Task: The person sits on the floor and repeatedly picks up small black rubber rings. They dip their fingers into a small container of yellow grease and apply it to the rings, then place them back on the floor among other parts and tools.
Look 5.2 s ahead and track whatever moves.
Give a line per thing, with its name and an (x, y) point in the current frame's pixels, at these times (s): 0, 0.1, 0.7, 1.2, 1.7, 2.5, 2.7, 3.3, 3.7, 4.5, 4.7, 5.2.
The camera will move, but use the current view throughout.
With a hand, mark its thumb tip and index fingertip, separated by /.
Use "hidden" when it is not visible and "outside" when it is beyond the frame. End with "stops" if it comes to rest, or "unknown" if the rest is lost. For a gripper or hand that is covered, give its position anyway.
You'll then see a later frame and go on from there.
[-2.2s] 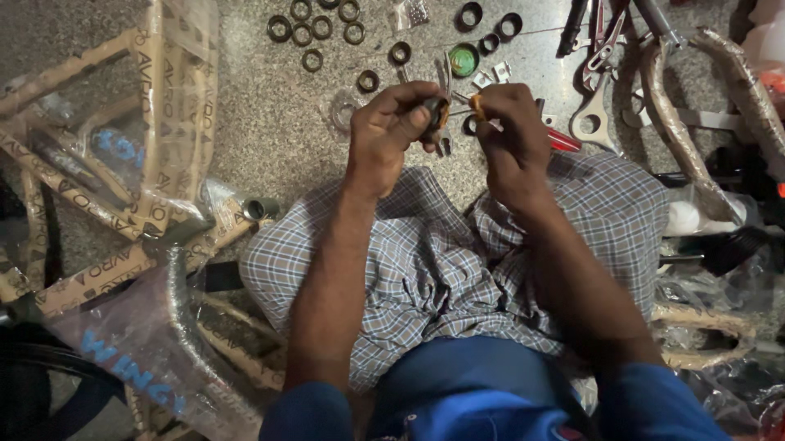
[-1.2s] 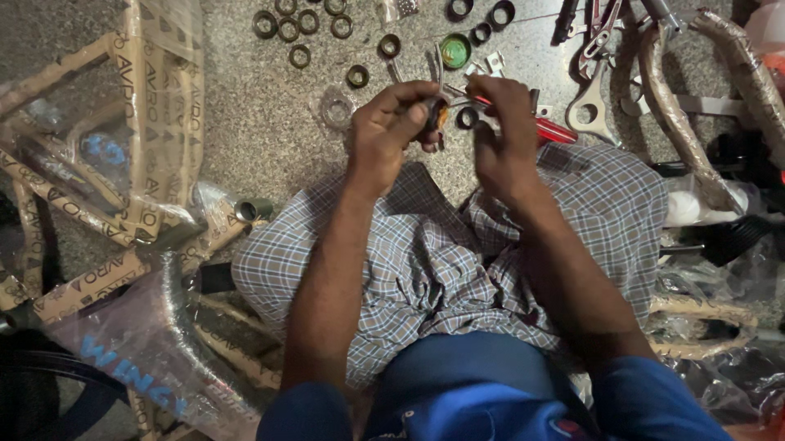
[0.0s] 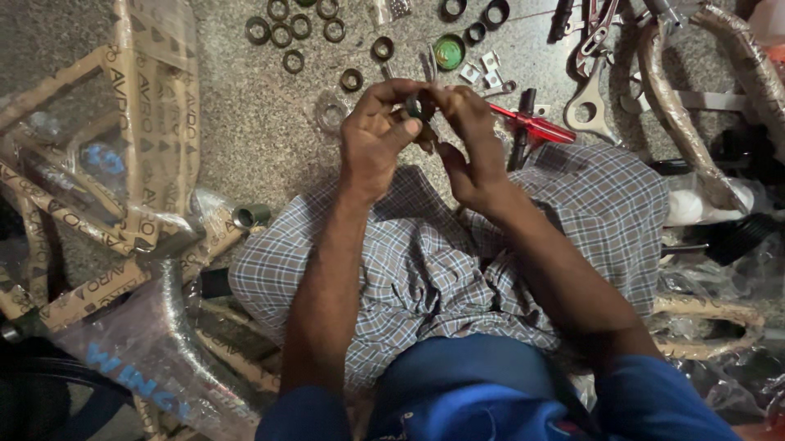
black ring (bearing cup): (417, 107) (416, 105) (421, 110) (424, 110) (423, 114) (428, 121) (426, 116) (429, 112) (431, 117) (421, 111) (424, 117) (415, 120)
left hand: (418, 124)/(413, 89) (419, 125)/(415, 88) (417, 117)/(419, 93) (422, 118)/(423, 89) (416, 118)/(422, 96) (411, 113)/(431, 100) (420, 120)/(427, 98) (423, 127)/(427, 98) (427, 124)/(431, 102) (418, 131)/(416, 96) (419, 136)/(419, 103) (394, 102)/(422, 110)
right hand: (450, 145)/(452, 98) (452, 141)/(438, 105) (463, 139)/(442, 107) (459, 151)/(444, 127) (447, 165)/(431, 117) (461, 139)/(452, 113) (449, 157)/(456, 106) (467, 141)/(456, 102) (466, 145)/(447, 128) (463, 171)/(473, 99) (495, 138)/(521, 66) (448, 156)/(470, 101)

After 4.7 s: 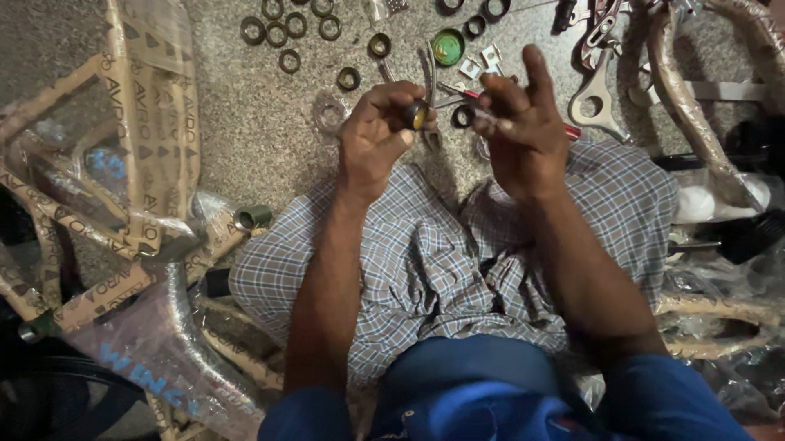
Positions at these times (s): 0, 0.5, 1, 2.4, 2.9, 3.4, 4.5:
black ring (bearing cup): (416, 114) (407, 117) (401, 125) (410, 114) (360, 95) (319, 80) (319, 80)
small yellowish grease jar: hidden hidden hidden (346, 134) (346, 134) (362, 129) (408, 132)
left hand: (412, 134)/(410, 99) (384, 100)/(415, 105) (380, 95)/(406, 128) (414, 116)/(401, 95) (315, 65)/(301, 41) (372, 145)/(355, 100) (393, 95)/(409, 110)
right hand: (492, 133)/(519, 55) (444, 152)/(462, 97) (441, 152)/(419, 130) (420, 155)/(448, 86) (464, 94)/(488, 34) (474, 83)/(505, 22) (424, 164)/(408, 135)

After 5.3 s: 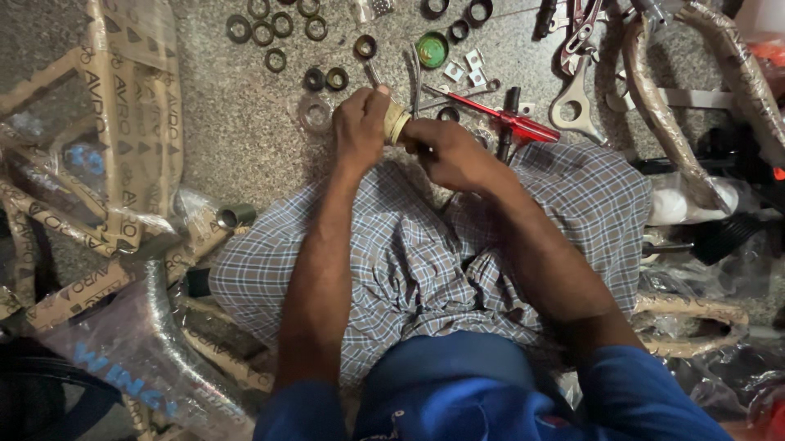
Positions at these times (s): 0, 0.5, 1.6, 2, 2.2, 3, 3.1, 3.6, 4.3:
black ring (bearing cup): hidden hidden hidden (437, 51) (348, 74) (396, 89) (393, 90) (387, 91) (378, 192)
small yellowish grease jar: (392, 123) (377, 112) (358, 133) stops
left hand: (381, 90)/(384, 112) (389, 119)/(367, 101) outside (433, 33)/(436, 20) (330, 66)/(355, 66) (386, 99)/(387, 68) (386, 101)/(386, 70) (373, 95)/(373, 75) (355, 193)/(377, 165)
right hand: (423, 156)/(404, 142) (430, 141)/(407, 114) (622, 34)/outside (546, 42)/outside (435, 89)/(439, 23) (422, 129)/(404, 76) (417, 131)/(401, 81) (437, 131)/(447, 62) (401, 230)/(400, 191)

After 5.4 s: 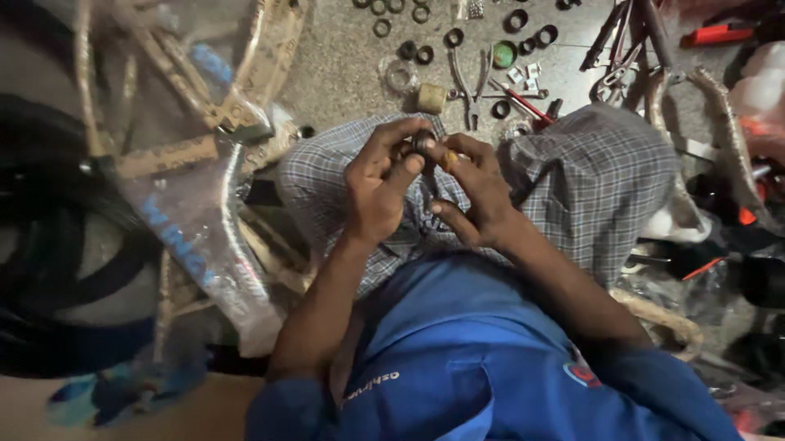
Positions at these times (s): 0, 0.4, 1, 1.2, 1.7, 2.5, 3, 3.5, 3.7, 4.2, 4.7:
black ring (bearing cup): (422, 142) (474, 143) (438, 125) (441, 133) (420, 139) (414, 127) (424, 133) (425, 149) (422, 145) (422, 136) (396, 128)
left hand: (418, 158)/(415, 126) (462, 144)/(467, 120) (436, 134)/(438, 106) (429, 141)/(435, 112) (404, 141)/(419, 116) (413, 147)/(407, 108) (424, 151)/(420, 111) (400, 132)/(434, 134) (403, 140)/(429, 127) (417, 155)/(415, 127) (406, 149)/(399, 115)
right hand: (434, 202)/(442, 148) (491, 186)/(509, 138) (478, 185)/(469, 157) (479, 187)/(461, 134) (455, 158)/(443, 138) (457, 187)/(446, 135) (465, 164)/(443, 145) (468, 149)/(436, 143) (465, 159)/(429, 142) (466, 203)/(448, 150) (446, 204)/(430, 164)

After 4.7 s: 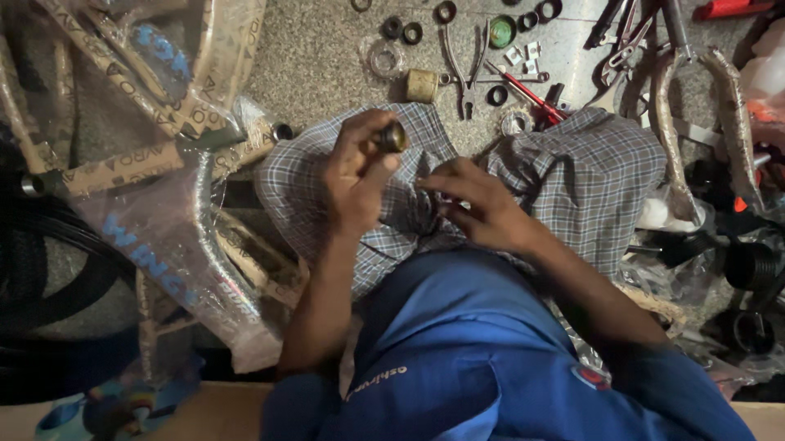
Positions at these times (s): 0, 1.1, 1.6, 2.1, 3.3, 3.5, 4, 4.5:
black ring (bearing cup): (390, 137) (413, 161) (377, 57) (374, 48) (400, 54) (398, 57) (391, 54) (393, 82)
small yellowish grease jar: (421, 85) (421, 85) (421, 85) (401, 80) (407, 105) (408, 105) (409, 99) (437, 111)
left hand: (401, 159)/(394, 123) (397, 179)/(409, 136) (364, 53)/(372, 34) (367, 46)/(369, 32) (387, 54)/(398, 40) (387, 55)/(395, 41) (380, 50)/(390, 37) (387, 78)/(389, 68)
right hand: (443, 215)/(426, 176) (450, 189)/(438, 162) (448, 114)/(451, 70) (405, 109)/(413, 43) (439, 136)/(422, 119) (440, 141)/(424, 119) (457, 144)/(458, 87) (435, 115)/(469, 65)

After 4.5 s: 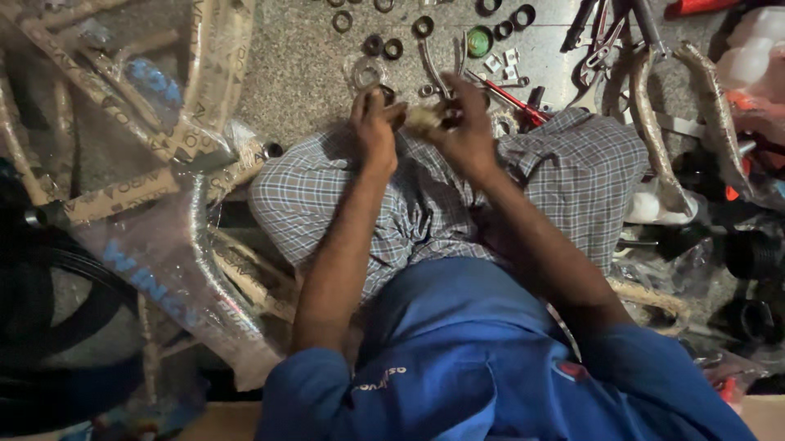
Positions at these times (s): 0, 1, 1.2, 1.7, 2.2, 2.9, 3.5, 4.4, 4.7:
black ring (bearing cup): (383, 97) (419, 160) (410, 165) (414, 187) (417, 181) (410, 165) (388, 155) (490, 18) (450, 10)
small yellowish grease jar: (423, 119) (552, 55) stops
left hand: (377, 93)/(379, 84) (409, 174)/(417, 141) (403, 179)/(407, 142) (399, 191)/(416, 161) (416, 202)/(403, 181) (414, 186)/(402, 159) (402, 173)/(387, 139) (482, 36)/(484, 7) (460, 29)/outside
right hand: (423, 124)/(450, 75) (450, 211)/(427, 161) (456, 213)/(439, 174) (447, 179)/(421, 187) (463, 226)/(452, 175) (485, 236)/(460, 170) (471, 215)/(452, 170) (468, 67)/(511, 6) (519, 47)/(532, 5)

